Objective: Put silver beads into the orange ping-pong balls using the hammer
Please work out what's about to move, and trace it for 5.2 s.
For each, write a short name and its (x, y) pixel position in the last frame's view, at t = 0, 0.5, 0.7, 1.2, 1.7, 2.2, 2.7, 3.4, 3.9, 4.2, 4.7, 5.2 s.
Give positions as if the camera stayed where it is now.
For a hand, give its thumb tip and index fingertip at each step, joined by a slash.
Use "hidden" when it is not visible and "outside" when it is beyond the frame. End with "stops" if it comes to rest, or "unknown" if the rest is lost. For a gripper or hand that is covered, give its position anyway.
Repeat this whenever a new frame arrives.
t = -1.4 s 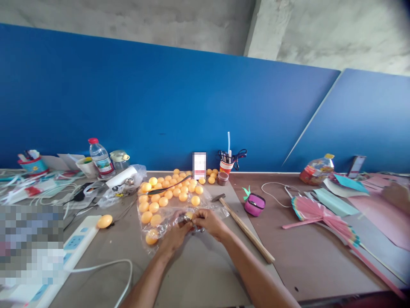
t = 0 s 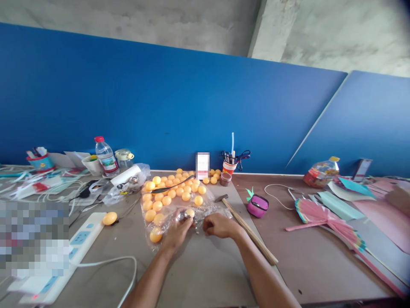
right hand: (209, 235)/(206, 234) (205, 224)/(206, 223) (203, 218)/(204, 216) (200, 219)/(199, 217) (199, 220)/(196, 220) (198, 219)/(195, 220) (199, 218)/(199, 222) (198, 217)/(196, 220) (198, 214)/(200, 215) (202, 233)/(198, 235) (199, 235)/(196, 236) (196, 235)/(195, 234)

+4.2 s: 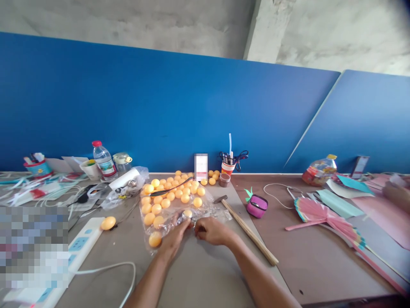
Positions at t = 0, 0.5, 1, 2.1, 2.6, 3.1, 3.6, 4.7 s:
right hand: (201, 235)/(197, 238) (199, 237)/(196, 238) (196, 237)/(195, 236) (197, 219)/(197, 218) (198, 221)/(197, 221) (196, 223)/(197, 222) (199, 219)/(199, 221) (198, 221)/(200, 223)

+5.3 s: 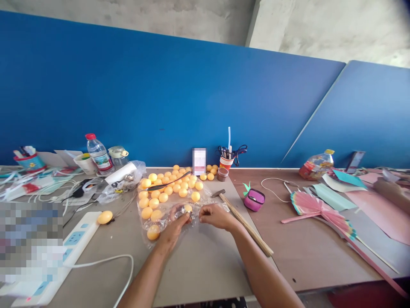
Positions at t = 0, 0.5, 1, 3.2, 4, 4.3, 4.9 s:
orange ping-pong ball: (188, 209) (185, 208) (185, 207) hidden hidden (180, 205) (180, 206)
right hand: (201, 221)/(201, 223) (202, 226)/(197, 229) (206, 225)/(201, 227) (188, 218)/(192, 205) (195, 211)/(193, 210) (209, 202)/(206, 201) (215, 203)/(212, 200)

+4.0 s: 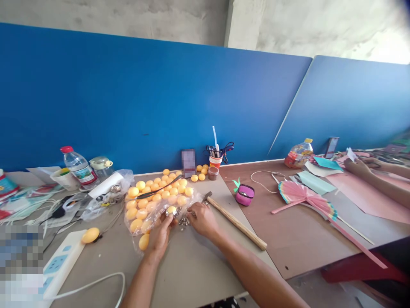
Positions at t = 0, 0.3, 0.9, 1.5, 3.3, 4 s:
wooden-handled hammer: (234, 220) (234, 220) (231, 223) (229, 224) hidden (205, 225)
right hand: (189, 215)/(187, 214) (202, 203)/(199, 202) (208, 203)/(205, 201) (207, 202)/(205, 201) unknown

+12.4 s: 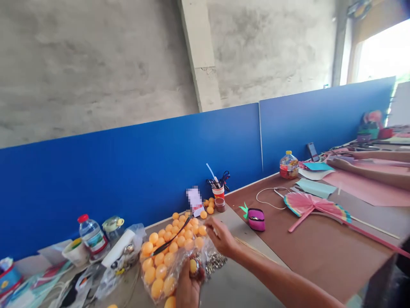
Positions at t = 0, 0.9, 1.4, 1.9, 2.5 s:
orange ping-pong ball: hidden (191, 266) (193, 267) (196, 260) (198, 260)
right hand: (208, 225)/(203, 225) (218, 260)/(215, 265) (215, 255)/(214, 259) (206, 251)/(209, 257) (209, 255)/(211, 256)

